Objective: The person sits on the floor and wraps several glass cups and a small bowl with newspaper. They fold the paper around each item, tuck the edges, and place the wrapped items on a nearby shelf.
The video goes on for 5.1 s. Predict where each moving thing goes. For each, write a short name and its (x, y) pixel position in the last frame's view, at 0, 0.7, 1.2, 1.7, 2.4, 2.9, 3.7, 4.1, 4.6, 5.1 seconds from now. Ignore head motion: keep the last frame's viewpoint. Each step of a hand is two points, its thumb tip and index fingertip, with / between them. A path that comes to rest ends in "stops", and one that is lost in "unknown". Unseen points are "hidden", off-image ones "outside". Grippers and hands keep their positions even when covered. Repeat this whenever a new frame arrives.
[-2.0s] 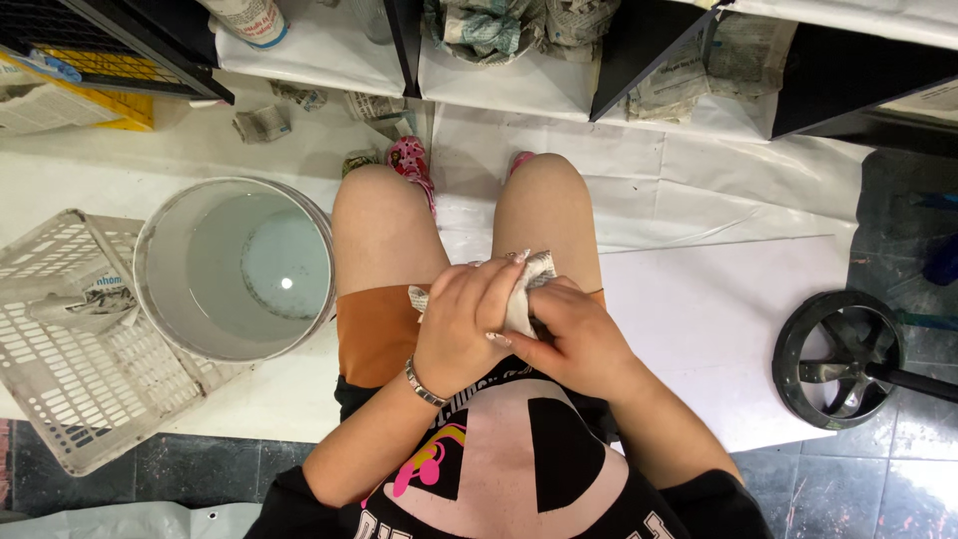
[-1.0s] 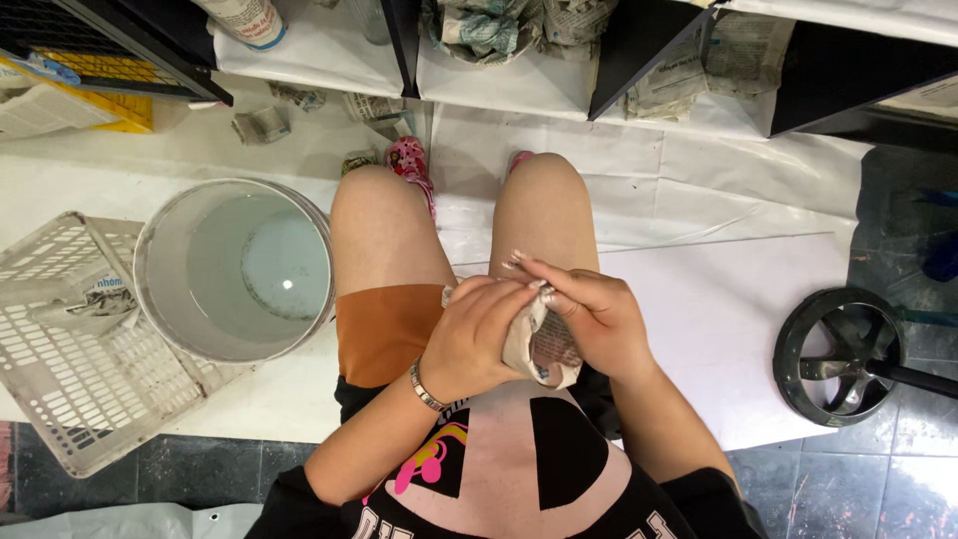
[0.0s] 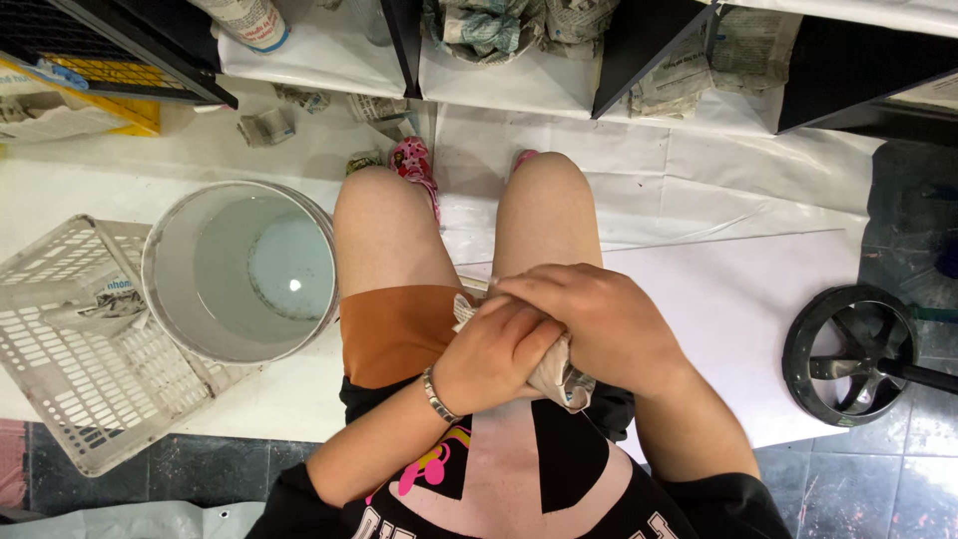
newspaper-wrapped glass cup: (548, 364) (517, 295) (526, 294) (529, 316) (474, 259) (529, 297) (500, 283) (491, 274) (517, 276) (528, 272)
left hand: (560, 387)/(561, 326) (533, 314)/(512, 257) (531, 318)/(521, 263) (545, 371)/(528, 269) (530, 277)/(548, 246) (537, 307)/(568, 283) (524, 289)/(517, 244) (517, 281)/(541, 256) (499, 268)/(539, 253) (557, 353)/(582, 335)
right hand: (553, 328)/(504, 286) (525, 336)/(549, 302) (511, 321)/(536, 334) (527, 359)/(541, 346) (547, 318)/(570, 263) (572, 296)/(550, 247) (525, 298)/(528, 301) (553, 300)/(560, 274) (524, 307)/(541, 230) (533, 310)/(533, 239)

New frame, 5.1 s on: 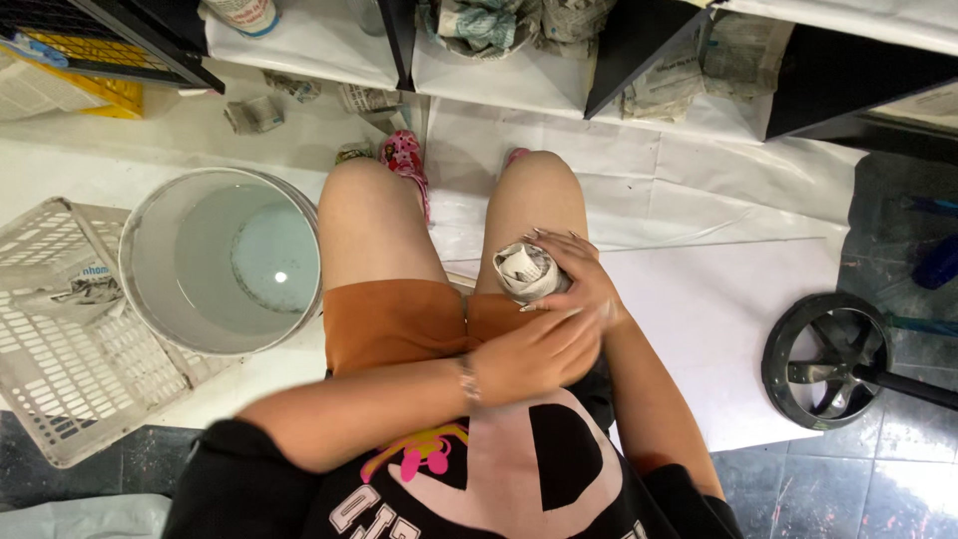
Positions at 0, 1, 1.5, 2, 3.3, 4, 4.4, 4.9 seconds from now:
left hand: (554, 353)/(581, 335) (558, 282)/(527, 242) (552, 282)/(525, 236) (560, 289)/(527, 241) (547, 284)/(538, 247) (522, 289)/(514, 235) (543, 292)/(536, 250) (512, 248)/(513, 230)
right hand: (531, 309)/(533, 239) (576, 292)/(583, 247) (546, 296)/(548, 277) (556, 281)/(536, 258) (522, 267)/(523, 235) (515, 309)/(523, 249) (511, 305)/(533, 245) (505, 299)/(532, 236)

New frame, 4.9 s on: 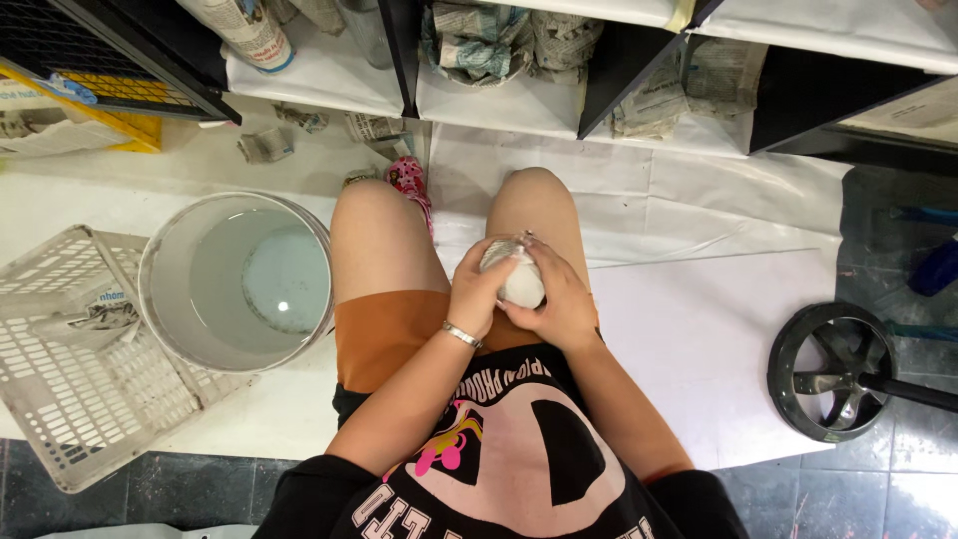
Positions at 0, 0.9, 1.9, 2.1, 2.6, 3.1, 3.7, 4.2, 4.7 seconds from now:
newspaper-wrapped glass cup: (516, 277) (521, 297) (469, 258) (457, 238) (441, 213) outside outside outside outside
left hand: (511, 258)/(512, 241) (492, 268)/(509, 249) (433, 231)/(464, 220) (407, 221)/(443, 195) (384, 206)/(431, 179) (423, 237)/(454, 220) (417, 236)/(445, 216) (425, 241)/(452, 221) (436, 245)/(458, 227)
right hand: (506, 307)/(530, 245) (509, 333)/(528, 259) (453, 314)/(432, 248) (439, 281)/(423, 221) (431, 253)/(422, 187) outside outside outside outside

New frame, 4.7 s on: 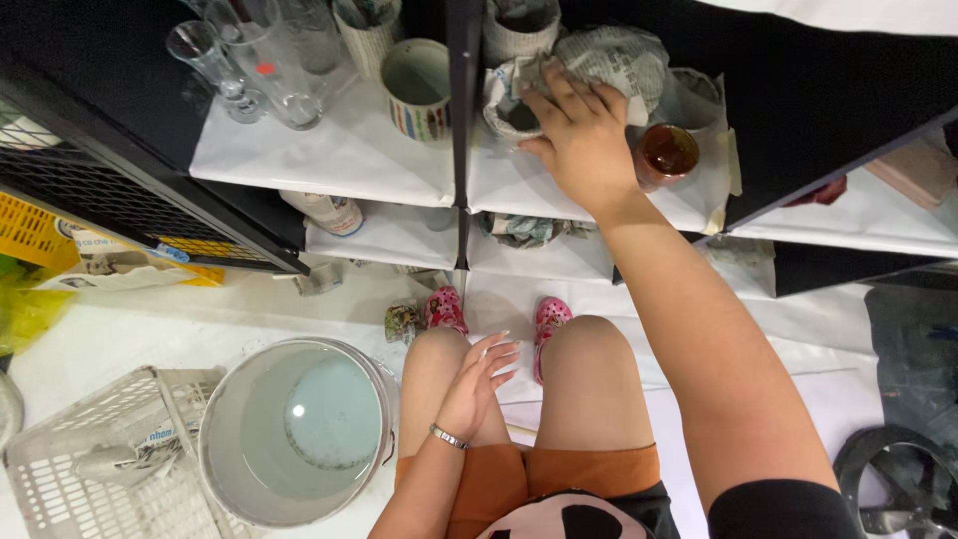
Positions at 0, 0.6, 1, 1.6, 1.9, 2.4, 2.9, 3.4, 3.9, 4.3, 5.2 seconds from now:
newspaper-wrapped glass cup: (516, 102) (500, 107) (500, 116) (502, 106) (505, 106) (502, 104) (505, 103) (499, 106) (507, 98) (504, 102) (501, 109)
left hand: (483, 356)/(500, 336) (490, 356)/(507, 337) (497, 358)/(513, 340) (507, 366)/(519, 342) (507, 367)/(518, 341) (508, 369)/(519, 341) (508, 369)/(520, 343) (509, 369)/(521, 342) (507, 369)/(516, 344) (513, 380)/(521, 351) (515, 379)/(523, 351)
right hand: (523, 149)/(530, 90) (511, 158)/(503, 111) (512, 161)/(499, 114) (504, 157)/(500, 69) (506, 154)/(513, 92) (507, 153)/(508, 106) (504, 152)/(497, 105) (495, 148)/(501, 115) (492, 152)/(524, 129) (512, 163)/(520, 107) (505, 156)/(485, 81)

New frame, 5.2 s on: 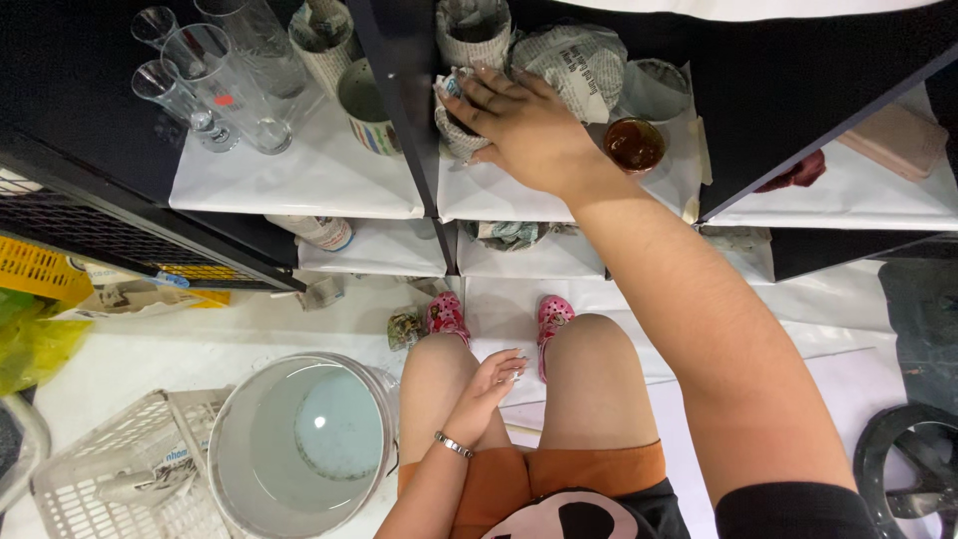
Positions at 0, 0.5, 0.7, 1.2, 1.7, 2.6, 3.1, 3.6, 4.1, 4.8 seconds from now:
newspaper sheet with blue headline and photo: hidden (671, 242) (671, 242) (671, 242) (679, 240) (566, 345) (558, 363) (547, 334) (543, 345) (569, 363)
left hand: (511, 383)/(518, 354) (498, 374)/(506, 346) (500, 372)/(509, 346) (505, 376)/(510, 347) (510, 374)/(515, 347) (583, 423)/(574, 389) (562, 409)/(563, 391) (541, 380)/(540, 378) (552, 385)/(543, 384) (463, 359)/(460, 362)
right hand: (475, 163)/(445, 91) (624, 302)/(631, 288) (660, 288)/(672, 283) (638, 263)/(672, 255) (696, 242)/(697, 241) (589, 371)/(566, 379) (576, 376)/(555, 382) (567, 382)/(565, 353) (569, 378)/(547, 367) (650, 341)/(643, 339)

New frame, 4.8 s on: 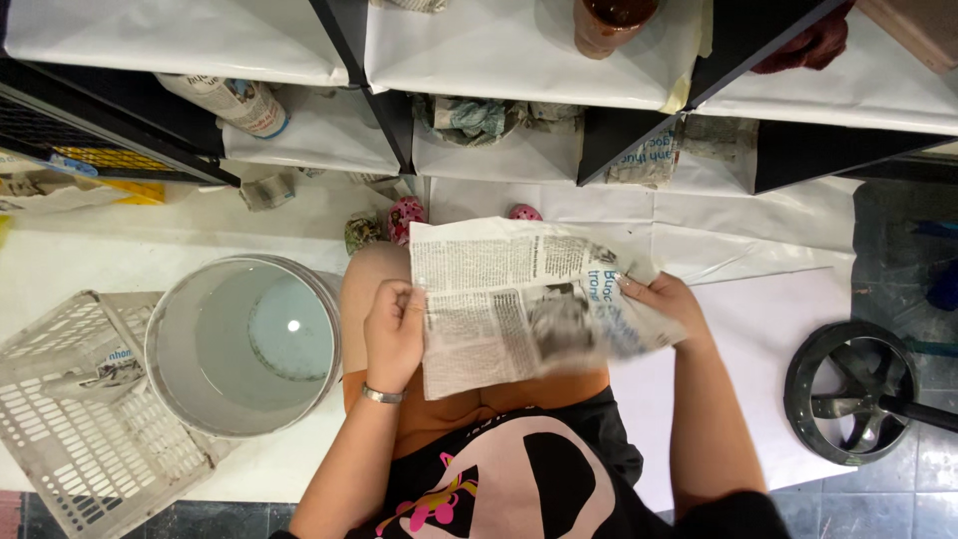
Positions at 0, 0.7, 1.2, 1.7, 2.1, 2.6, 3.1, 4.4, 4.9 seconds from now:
newspaper sheet with blue headline and photo: (531, 304) (566, 261) (628, 256) (581, 244) (554, 261) (536, 271) (513, 268) (523, 276) (524, 271)
left hand: (423, 294)/(419, 297) (500, 321)/(500, 280) (528, 319)/(553, 279) (522, 328)/(537, 288) (504, 338)/(495, 298) (500, 358)/(507, 323) (488, 366)/(490, 332) outside unknown
right hand: (623, 280)/(616, 277) (632, 273)/(630, 272) (575, 369)/(598, 350) (568, 307)/(605, 274) (571, 308)/(595, 273) (571, 314)/(596, 278) (527, 340)/(535, 289) (527, 331)/(539, 285) (529, 329)/(540, 282)

